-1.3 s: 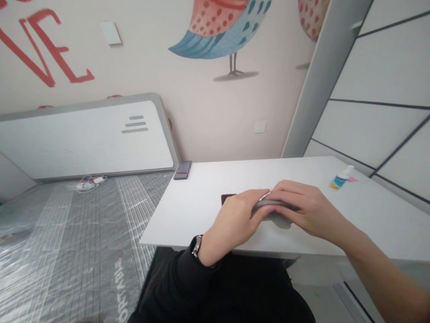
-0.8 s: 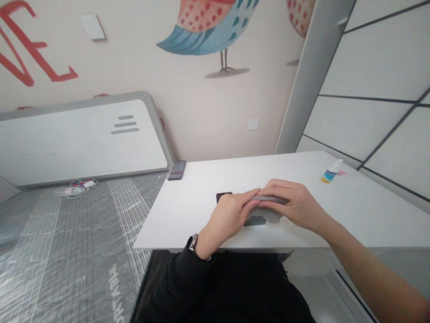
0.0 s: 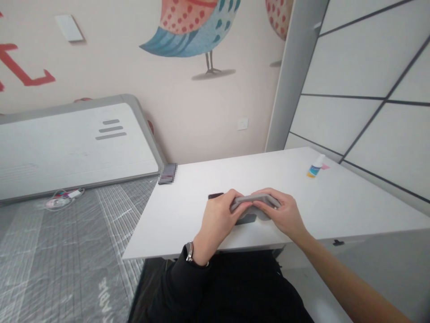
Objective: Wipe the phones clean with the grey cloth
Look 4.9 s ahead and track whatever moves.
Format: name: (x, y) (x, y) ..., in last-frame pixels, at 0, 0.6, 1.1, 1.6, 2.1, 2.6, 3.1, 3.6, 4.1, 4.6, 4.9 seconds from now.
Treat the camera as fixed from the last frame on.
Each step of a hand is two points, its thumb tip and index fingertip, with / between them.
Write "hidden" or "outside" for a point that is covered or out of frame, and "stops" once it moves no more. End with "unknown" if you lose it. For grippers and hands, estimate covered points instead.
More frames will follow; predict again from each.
grey cloth: (255, 205) (255, 203) (254, 203) (258, 205) (257, 203) (256, 202) (252, 198) (240, 200) (226, 202) stops
white-backed smartphone: (255, 201) (255, 201) (256, 205) (259, 208) (259, 211) (257, 218) (257, 216) (257, 218) (246, 220) (246, 212) (246, 210)
left hand: (249, 203)/(243, 202) (249, 203)/(247, 203) (249, 202)/(247, 199) (264, 208)/(259, 204) (260, 205)/(262, 197) (256, 201)/(258, 198) (246, 193)/(248, 199) (234, 196)/(238, 197) (213, 198)/(229, 195) (203, 195)/(225, 191) (202, 193)/(226, 193)
right hand: (251, 200)/(251, 199) (253, 201)/(250, 201) (252, 201)/(257, 208) (255, 204)/(258, 211) (253, 204)/(256, 210) (246, 221)/(249, 205) (243, 218)/(265, 201) (247, 219)/(255, 207) (239, 221)/(242, 209) (239, 218)/(241, 205) (240, 215)/(241, 203)

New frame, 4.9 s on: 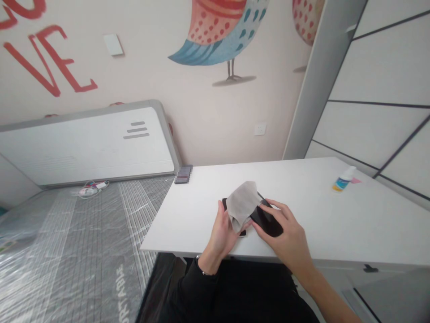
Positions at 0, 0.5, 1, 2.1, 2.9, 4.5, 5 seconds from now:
grey cloth: (242, 204) (243, 206) (233, 222) (233, 229) (226, 223) (252, 213) (247, 210)
white-backed smartphone: (263, 217) (257, 216) (255, 225) (254, 227) (252, 224) (257, 227) (238, 228)
left hand: (219, 195)/(243, 197) (225, 198)/(241, 199) (232, 206)/(236, 208) (226, 199)/(247, 206) (221, 206)/(236, 203) (251, 224)/(264, 215) (240, 219)/(253, 212)
right hand: (256, 221)/(258, 209) (259, 220)/(256, 208) (254, 233)/(252, 212) (255, 236)/(252, 215) (254, 238)/(252, 215) (262, 248)/(262, 211) (238, 248)/(239, 213)

